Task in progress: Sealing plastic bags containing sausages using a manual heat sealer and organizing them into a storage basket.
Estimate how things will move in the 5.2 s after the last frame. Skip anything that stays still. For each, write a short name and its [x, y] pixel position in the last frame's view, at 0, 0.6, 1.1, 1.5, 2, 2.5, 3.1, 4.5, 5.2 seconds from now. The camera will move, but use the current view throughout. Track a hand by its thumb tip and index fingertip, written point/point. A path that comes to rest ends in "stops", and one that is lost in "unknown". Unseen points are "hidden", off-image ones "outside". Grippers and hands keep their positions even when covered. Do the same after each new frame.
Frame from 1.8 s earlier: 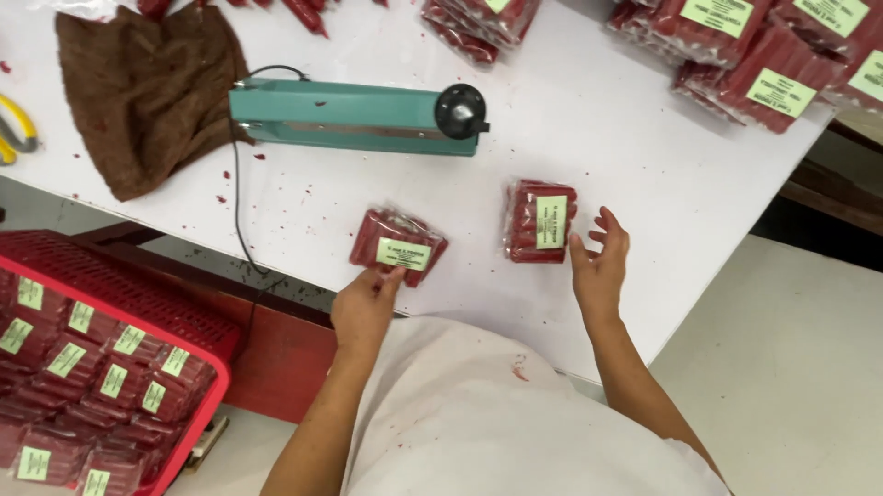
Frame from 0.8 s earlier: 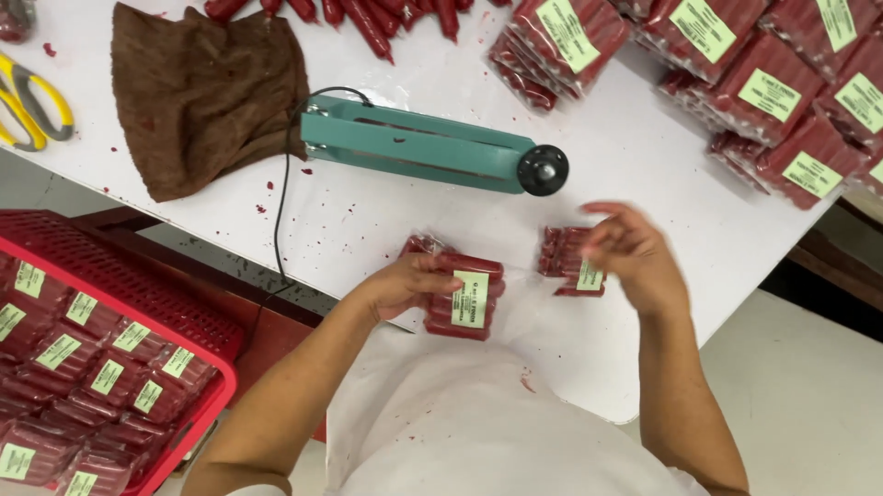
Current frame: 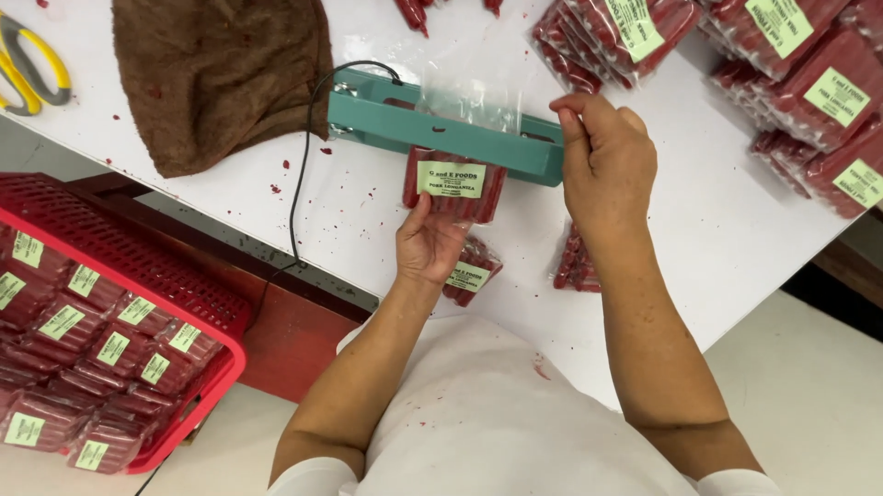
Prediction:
labeled bag of sausages: [453, 185] [449, 180] [446, 181] [447, 181] [446, 179] [447, 176] [432, 307] [468, 271] [468, 271]
labeled bag of sausages: [578, 260] [578, 260] [578, 260] [578, 260] [578, 260] [578, 260] [578, 260] [493, 318] [462, 175]
left hand: [426, 191]/[437, 172] [426, 189]/[433, 182] [420, 192]/[429, 171] [419, 191]/[429, 172] [423, 194]/[429, 173] [434, 188]/[434, 174] [424, 311]/[421, 283] [509, 271]/[538, 282] [435, 185]/[447, 165]
right hand: [566, 112]/[556, 112] [565, 112]/[547, 108] [561, 108]/[548, 113] [559, 110]/[546, 115] [562, 104]/[549, 113] [563, 109]/[547, 111] [433, 302]/[438, 258] [540, 305]/[547, 300] [563, 116]/[560, 121]

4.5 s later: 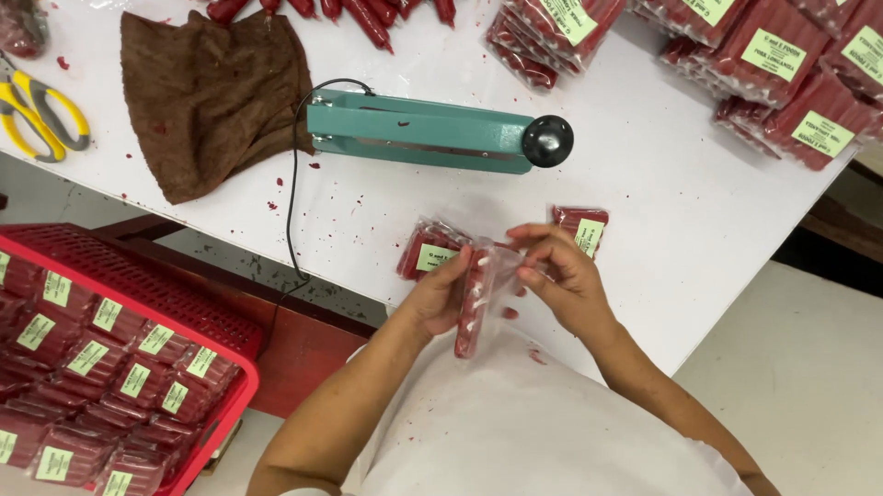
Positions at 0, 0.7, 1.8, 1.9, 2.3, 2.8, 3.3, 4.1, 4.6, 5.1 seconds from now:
teal heat sealer: [430, 132] [421, 131] [410, 134] [410, 134] [409, 135] [409, 135] [425, 132] stops
labeled bag of sausages: [476, 298] [434, 173] [426, 171] [424, 171] [425, 172] [427, 171] [443, 246] [450, 263] [458, 252] [458, 252]
labeled bag of sausages: [579, 233] [579, 233] [579, 233] [579, 233] [579, 233] [579, 233] [579, 233] [573, 238] [543, 283] [467, 309]
left hand: [478, 243]/[508, 253] [409, 181]/[420, 164] [404, 184]/[407, 176] [404, 184]/[405, 178] [404, 184]/[407, 171] [403, 183]/[407, 166] [414, 253]/[412, 221] [432, 270]/[427, 297] [525, 288]/[498, 232] [453, 260]/[510, 263]
right hand: [513, 275]/[520, 271] [508, 99]/[508, 105] [518, 99]/[504, 100] [518, 99]/[503, 100] [517, 99]/[504, 102] [517, 99]/[505, 102] [488, 175]/[472, 119] [566, 248]/[618, 226] [541, 297]/[569, 282] [505, 285]/[510, 226]

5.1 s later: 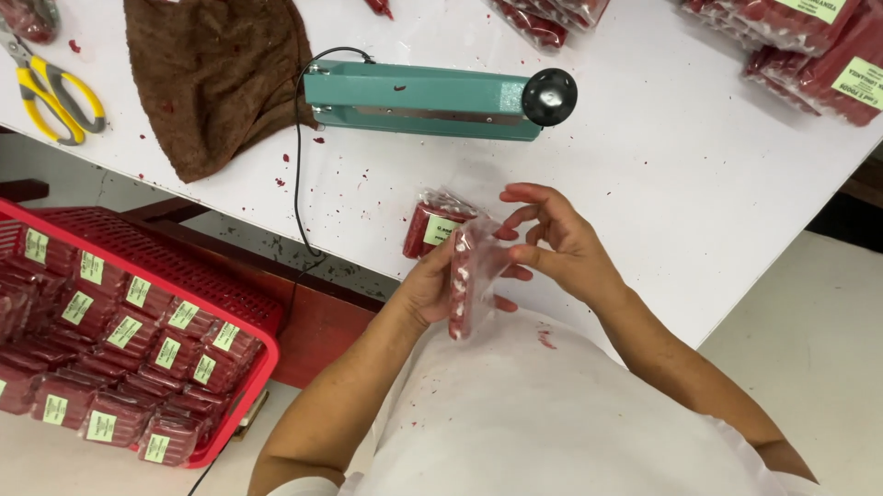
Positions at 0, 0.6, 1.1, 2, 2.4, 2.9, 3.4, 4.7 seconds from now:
labeled bag of sausages: [466, 280] [465, 265] [482, 215] [433, 147] [432, 146] [432, 147] [431, 147] [441, 214]
left hand: [452, 230]/[512, 233] [462, 211]/[485, 219] [477, 191]/[485, 185] [404, 154]/[408, 155] [406, 151]/[408, 153] [408, 153]/[410, 144] [409, 152]/[409, 147] [420, 225]/[413, 196]
right hand: [504, 254]/[510, 193] [510, 251]/[525, 241] [536, 114]/[559, 67] [532, 57]/[516, 50] [535, 59]/[517, 44] [535, 59]/[518, 46] [535, 58]/[518, 44] [487, 108]/[480, 54]

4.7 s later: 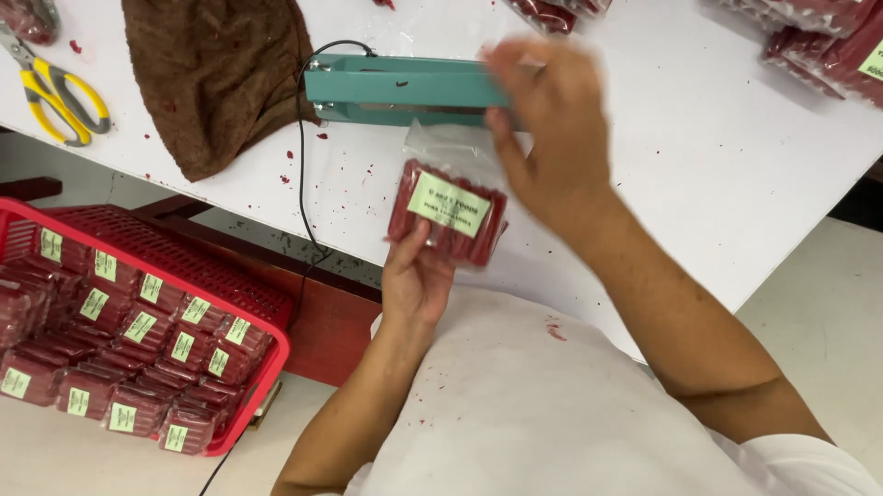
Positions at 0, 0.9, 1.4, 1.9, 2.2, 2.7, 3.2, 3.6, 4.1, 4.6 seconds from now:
labeled bag of sausages: [448, 212] [461, 234] hidden hidden hidden hidden hidden hidden hidden hidden
stack of sausage bags: hidden [456, 240] [456, 256] [280, 299] [132, 327] outside outside outside hidden hidden
stack of sausage bags: [560, 12] [560, 12] [560, 12] [560, 12] [560, 12] [560, 12] [560, 12] [560, 12] [560, 12] outside
left hand: [428, 224]/[420, 194] [456, 250]/[462, 270] [463, 244]/[448, 219] [290, 304]/[288, 257] [170, 317]/[172, 288] [5, 285]/[24, 270] outside [0, 277]/[65, 284] [420, 31]/outside outside
right hand: [495, 107]/[487, 51] [436, 191]/[455, 168] [442, 212]/[460, 187] [276, 285]/[292, 222] [114, 347]/[87, 274] outside [106, 314]/[81, 305] [283, 321]/[270, 305] [486, 279]/[474, 270] outside

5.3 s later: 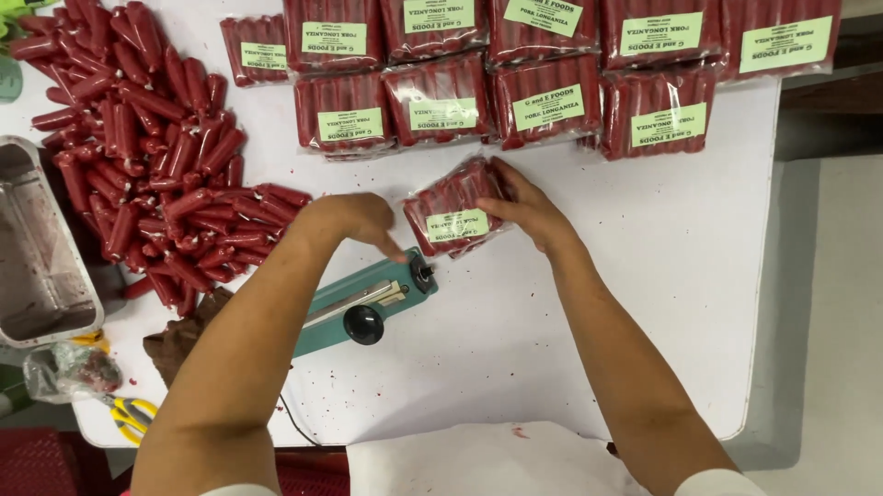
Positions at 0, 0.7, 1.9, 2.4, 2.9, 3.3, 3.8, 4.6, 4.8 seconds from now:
stack of sausage bags: [455, 211] [458, 200] [496, 239] [536, 273] [523, 272] stops
labeled bag of sausages: hidden hidden hidden hidden [505, 334] [421, 415] [396, 435] [357, 347] [353, 344]
left hand: [407, 265]/[388, 232] [466, 219]/[425, 183] [529, 243]/[499, 202] [556, 273]/[490, 249] [506, 295]/[514, 280] [408, 403]/[420, 366] [386, 430]/[392, 399] [337, 364]/[342, 344] [334, 363]/[336, 343]
right hand: [471, 207]/[490, 162] [461, 217]/[513, 200] [517, 229]/[526, 219] [531, 257]/[551, 223] [533, 320]/[530, 301] [456, 403]/[460, 383] [445, 364]/[446, 305] [324, 324]/[320, 319] [340, 296]/[337, 296]

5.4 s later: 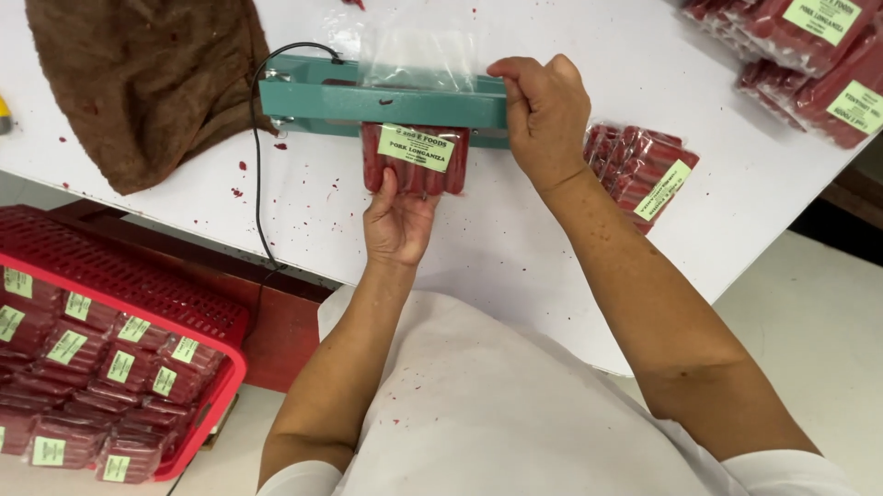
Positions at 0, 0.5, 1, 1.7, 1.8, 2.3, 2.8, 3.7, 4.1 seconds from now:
labeled bag of sausages: [415, 157] [413, 157] [412, 158] [411, 157] [411, 157] [412, 155] [419, 202] [463, 234] [463, 234]
labeled bag of sausages: [653, 182] [653, 182] [653, 182] [653, 182] [653, 182] [653, 182] [653, 182] [645, 184] [567, 233]
left hand: [390, 170]/[395, 143] [391, 171]/[395, 145] [409, 175]/[400, 150] [425, 182]/[414, 157] [424, 182]/[414, 156] [409, 182]/[405, 157] [411, 219]/[410, 180] [599, 200]/[585, 178] [597, 186]/[595, 203]
right hand: [517, 77]/[492, 74] [516, 78]/[490, 76] [517, 80]/[491, 78] [516, 81]/[491, 78] [515, 79]/[491, 78] [516, 79]/[492, 78] [501, 156]/[507, 65] [666, 194]/[683, 178] [610, 215]/[664, 170]

